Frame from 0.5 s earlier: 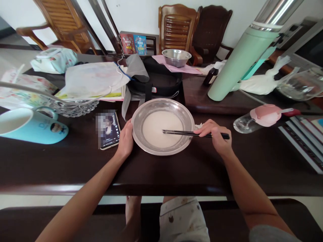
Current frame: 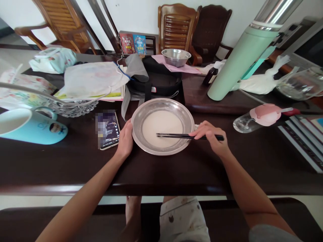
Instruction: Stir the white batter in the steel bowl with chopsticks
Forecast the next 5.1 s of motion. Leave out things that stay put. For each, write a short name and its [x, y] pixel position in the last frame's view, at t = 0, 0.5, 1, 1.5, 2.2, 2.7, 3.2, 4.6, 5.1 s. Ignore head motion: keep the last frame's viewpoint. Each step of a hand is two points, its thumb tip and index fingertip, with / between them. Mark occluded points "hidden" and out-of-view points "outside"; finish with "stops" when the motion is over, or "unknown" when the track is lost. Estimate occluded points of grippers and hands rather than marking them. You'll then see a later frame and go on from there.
right hand: [207, 131]/[194, 141] [198, 135]/[189, 139] [205, 130]/[193, 137] [210, 129]/[196, 140] [209, 128]/[196, 138] [207, 131]/[194, 141] [199, 135]/[190, 140] [209, 129]/[196, 140] [201, 134]/[191, 140]

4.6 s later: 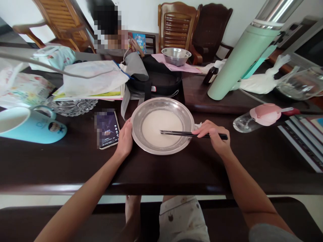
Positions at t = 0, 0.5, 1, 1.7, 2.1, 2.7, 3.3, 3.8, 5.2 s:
pair of black chopsticks: [194, 134] [186, 135] [190, 129] [185, 132] [186, 133] [198, 130] [193, 137] [188, 137] [184, 134]
right hand: [209, 128]/[196, 139] [201, 134]/[190, 140] [201, 130]/[191, 135] [197, 136]/[189, 139] [200, 135]/[190, 138] [214, 126]/[199, 135] [207, 133]/[195, 141] [203, 136]/[192, 143] [195, 139]/[188, 140]

